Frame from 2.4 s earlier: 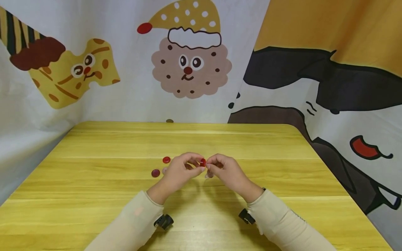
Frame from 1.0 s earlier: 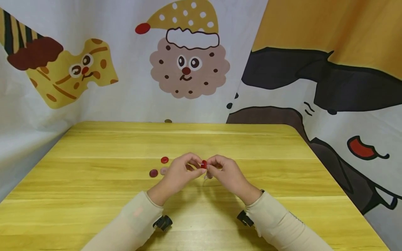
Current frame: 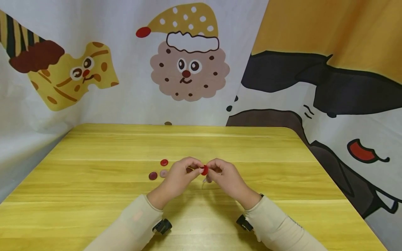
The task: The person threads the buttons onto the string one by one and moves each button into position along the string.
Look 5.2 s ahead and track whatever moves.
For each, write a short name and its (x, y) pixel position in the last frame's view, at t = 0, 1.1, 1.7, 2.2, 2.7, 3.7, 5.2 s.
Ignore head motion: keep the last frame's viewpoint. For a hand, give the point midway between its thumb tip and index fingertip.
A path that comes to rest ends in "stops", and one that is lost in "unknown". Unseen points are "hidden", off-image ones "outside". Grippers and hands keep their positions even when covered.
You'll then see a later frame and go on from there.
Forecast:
bright red button: (205, 170) (203, 169) (201, 168) (201, 168) (202, 170) (204, 176) (208, 181)
pale pink button: (209, 179) (207, 181) (206, 181) (199, 177) (204, 179) hidden hidden

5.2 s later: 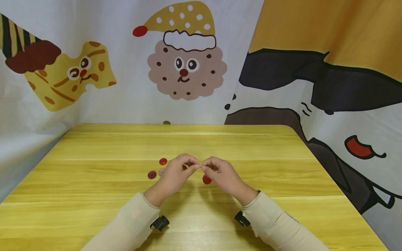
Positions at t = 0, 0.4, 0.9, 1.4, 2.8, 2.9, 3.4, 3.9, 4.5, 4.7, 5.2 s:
thin translucent string: (200, 166) (201, 166) (205, 167) (205, 168) (206, 168) (206, 168) (207, 169) (206, 170) (204, 171) stops
left hand: (200, 167) (197, 164) (184, 160) (170, 157) (156, 165) (156, 166) (156, 171) (155, 176) stops

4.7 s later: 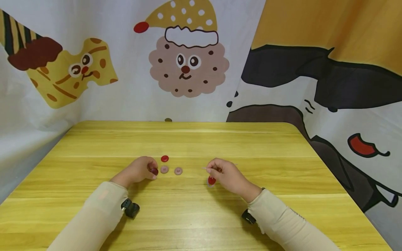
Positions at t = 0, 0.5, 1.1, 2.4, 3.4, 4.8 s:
dark maroon button: (154, 171) (155, 170) (156, 171) (170, 159) (185, 163) (194, 167)
left hand: (157, 175) (157, 175) (158, 174) (172, 162) (188, 166) (195, 168)

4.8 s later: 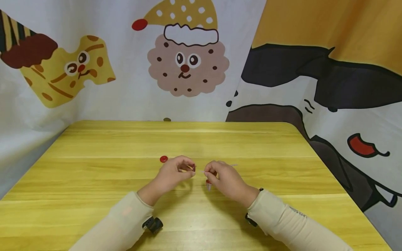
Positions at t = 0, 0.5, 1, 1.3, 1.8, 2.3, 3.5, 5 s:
dark maroon button: (193, 168) (196, 170) (197, 170) (198, 171) (199, 172) stops
left hand: (195, 169) (198, 171) (199, 172) (200, 173) (201, 174) stops

